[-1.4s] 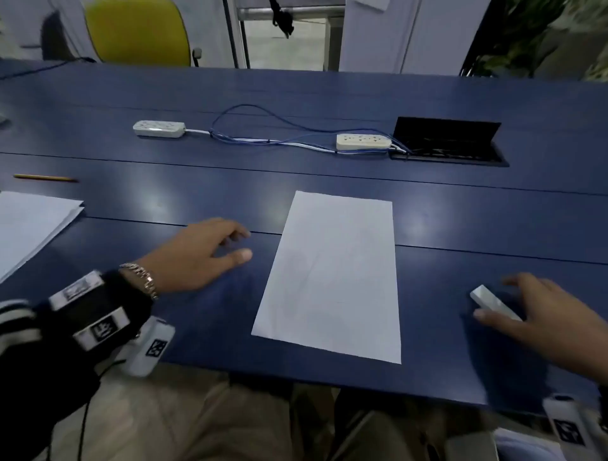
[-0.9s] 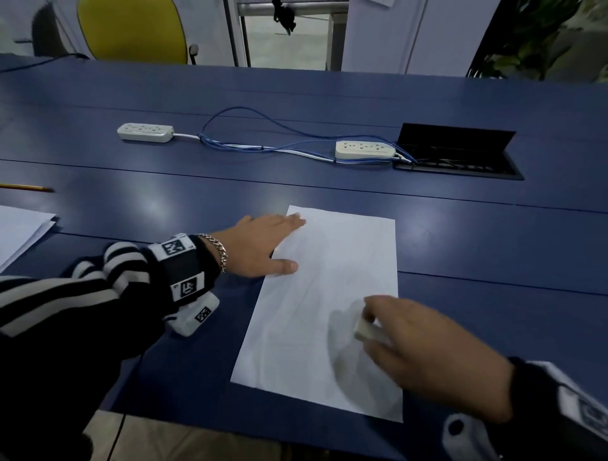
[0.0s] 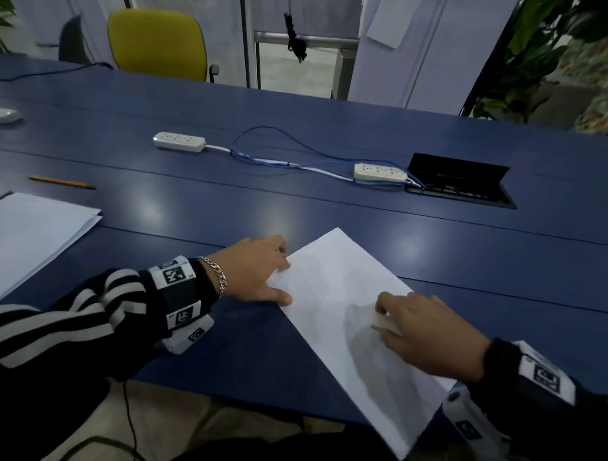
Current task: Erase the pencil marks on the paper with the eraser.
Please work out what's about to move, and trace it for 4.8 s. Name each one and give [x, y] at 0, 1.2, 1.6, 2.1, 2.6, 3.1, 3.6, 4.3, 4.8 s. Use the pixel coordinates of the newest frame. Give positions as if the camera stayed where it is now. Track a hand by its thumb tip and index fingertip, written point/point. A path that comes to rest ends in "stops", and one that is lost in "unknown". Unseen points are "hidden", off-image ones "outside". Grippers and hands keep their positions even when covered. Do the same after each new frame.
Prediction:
white sheet of paper with pencil marks: [356, 325] [357, 329] [358, 329] [359, 326] [363, 313] [365, 312] [365, 312] [360, 321] [352, 328]
white rectangular eraser: [386, 322] [308, 282] [308, 288] [317, 325] [380, 320] [318, 300] [319, 300] [383, 289] [387, 305]
left hand: [290, 300]/[283, 272] [271, 318]/[302, 258] [271, 318]/[301, 259] [272, 320]/[302, 261] [286, 329]/[300, 275] [288, 341]/[299, 263] [288, 341]/[299, 262] [276, 320]/[301, 252] [320, 322]/[298, 265]
right hand: [378, 327]/[383, 318] [300, 294]/[304, 283] [300, 300]/[303, 290] [306, 331]/[308, 320] [371, 329]/[366, 315] [308, 310]/[312, 299] [307, 307]/[314, 300] [375, 297]/[374, 285] [374, 311]/[386, 306]

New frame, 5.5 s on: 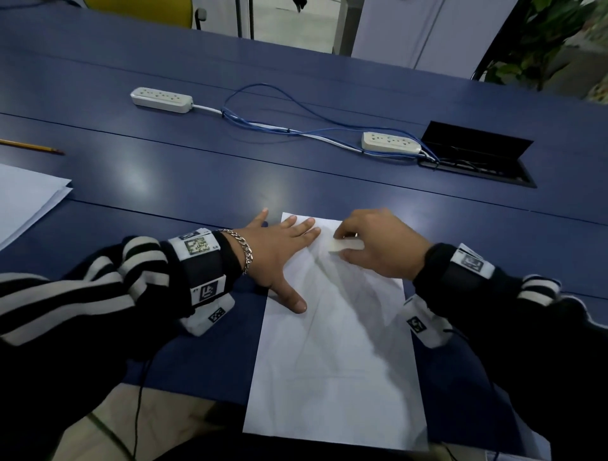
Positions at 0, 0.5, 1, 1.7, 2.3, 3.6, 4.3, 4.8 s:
white sheet of paper with pencil marks: [336, 321] [337, 321] [336, 320] [339, 315] [340, 316] [339, 301] stops
white rectangular eraser: [346, 244] [338, 267] [355, 255] [334, 273] [342, 259] [322, 301] [365, 248] [334, 290]
left hand: [305, 308]/[316, 225] [305, 309]/[316, 226] [306, 305]/[318, 225] [286, 323]/[310, 234] [286, 324]/[310, 234] [281, 340]/[308, 243] [295, 326]/[317, 238] [292, 329]/[317, 238]
right hand: [338, 255]/[337, 242] [331, 278]/[327, 264] [344, 265]/[343, 251] [326, 282]/[326, 268] [328, 266]/[331, 252] [310, 311]/[317, 298] [354, 256]/[361, 245] [324, 303]/[326, 289]

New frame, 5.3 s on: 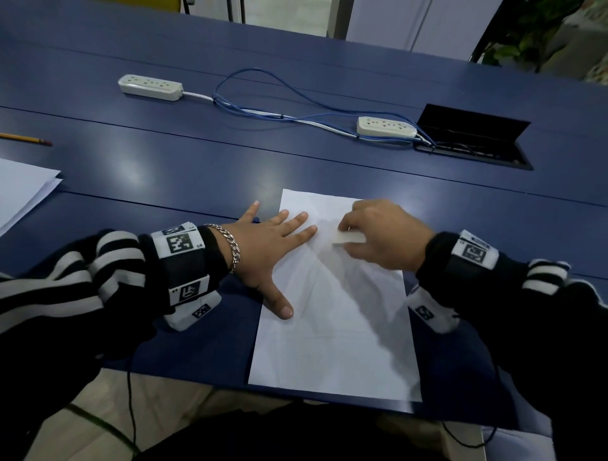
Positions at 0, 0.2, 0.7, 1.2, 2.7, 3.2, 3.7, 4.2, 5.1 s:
white rectangular eraser: [349, 238] [334, 278] [344, 240] [332, 271] [337, 285] [327, 315] [378, 272] [324, 252] [310, 262]
left hand: [290, 315]/[313, 224] [288, 315]/[312, 224] [290, 316]/[313, 222] [290, 315]/[314, 222] [289, 331]/[319, 233] [291, 329]/[318, 231] [284, 286]/[293, 215] [285, 301]/[292, 217] [286, 313]/[289, 216]
right hand: [339, 247]/[341, 235] [324, 291]/[328, 280] [334, 248]/[336, 236] [324, 282]/[329, 274] [326, 293]/[335, 279] [317, 324]/[323, 310] [363, 280]/[362, 268] [315, 261]/[314, 247] [297, 274]/[298, 261]

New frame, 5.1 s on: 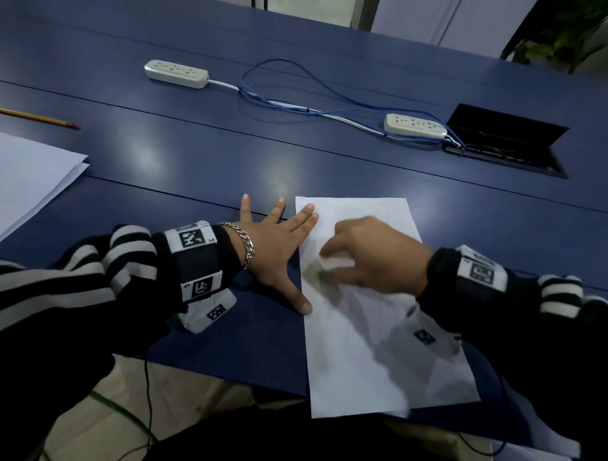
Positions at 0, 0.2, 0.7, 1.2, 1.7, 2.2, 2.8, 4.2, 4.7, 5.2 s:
white sheet of paper with pencil marks: [371, 295] [371, 296] [370, 294] [370, 295] [369, 295] [364, 298] [364, 297] [355, 302] stops
white rectangular eraser: [336, 263] [347, 237] [339, 265] [345, 246] [340, 276] [373, 252] [323, 253] [342, 222] [336, 239] [344, 238]
left hand: [311, 314]/[314, 214] [311, 311]/[314, 215] [314, 319]/[319, 223] [315, 319]/[320, 223] [314, 319]/[319, 222] [310, 293]/[313, 211] [306, 305]/[305, 207] stops
right hand: [323, 274]/[323, 261] [336, 243]/[338, 230] [333, 278]/[329, 264] [336, 257]/[339, 245] [329, 289]/[336, 277] [367, 262]/[367, 250] [313, 262]/[318, 253] [336, 235]/[332, 222] [327, 249]/[325, 236] [331, 248]/[335, 235]

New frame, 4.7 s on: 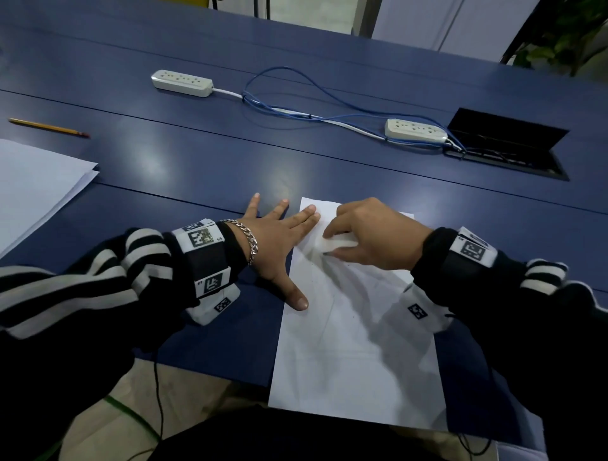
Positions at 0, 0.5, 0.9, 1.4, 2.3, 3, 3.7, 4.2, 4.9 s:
white sheet of paper with pencil marks: [357, 304] [358, 304] [359, 302] [358, 303] [365, 281] [366, 283] [371, 306] stops
white rectangular eraser: [338, 242] [346, 242] [343, 250] [332, 285] [337, 256] [345, 254] [369, 269] [319, 255] [334, 236]
left hand: [306, 307]/[315, 212] [308, 308]/[316, 213] [300, 328]/[312, 228] [299, 330]/[312, 227] [305, 342]/[314, 233] [306, 344]/[315, 232] [312, 292]/[297, 210] [316, 297]/[299, 212] [320, 286]/[307, 211]
right hand: [329, 253]/[327, 240] [333, 252]/[338, 239] [329, 256]/[335, 245] [318, 292]/[326, 287] [322, 264]/[326, 251] [334, 265]/[337, 250] [357, 278]/[357, 264] [317, 263]/[325, 260] [323, 243]/[324, 232]

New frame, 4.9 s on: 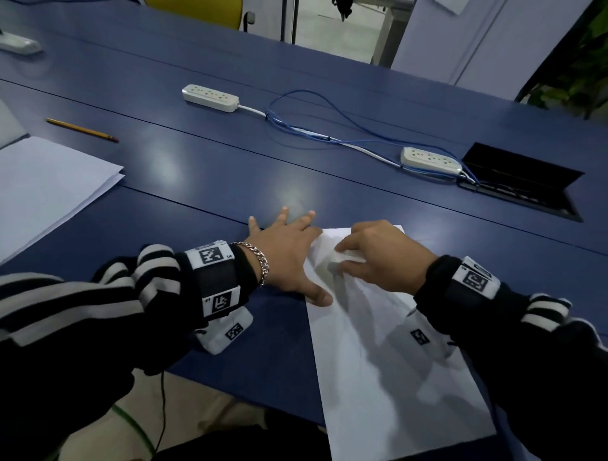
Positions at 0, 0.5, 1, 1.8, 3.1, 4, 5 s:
white sheet of paper with pencil marks: [378, 333] [378, 330] [376, 332] [364, 328] [361, 326] [360, 324] [368, 322]
white rectangular eraser: [346, 258] [343, 251] [369, 246] [368, 243] [369, 248] [357, 240] [362, 270]
left hand: [329, 307]/[321, 230] [328, 313]/[324, 228] [320, 305]/[319, 219] [330, 306]/[338, 225] [332, 305]/[336, 225] [333, 308]/[335, 226] [324, 331]/[338, 242]
right hand: [335, 263]/[336, 252] [337, 256]/[339, 246] [362, 253]/[369, 243] [361, 253]/[356, 241] [362, 256]/[359, 243] [351, 249]/[351, 236] [356, 276]/[355, 263]

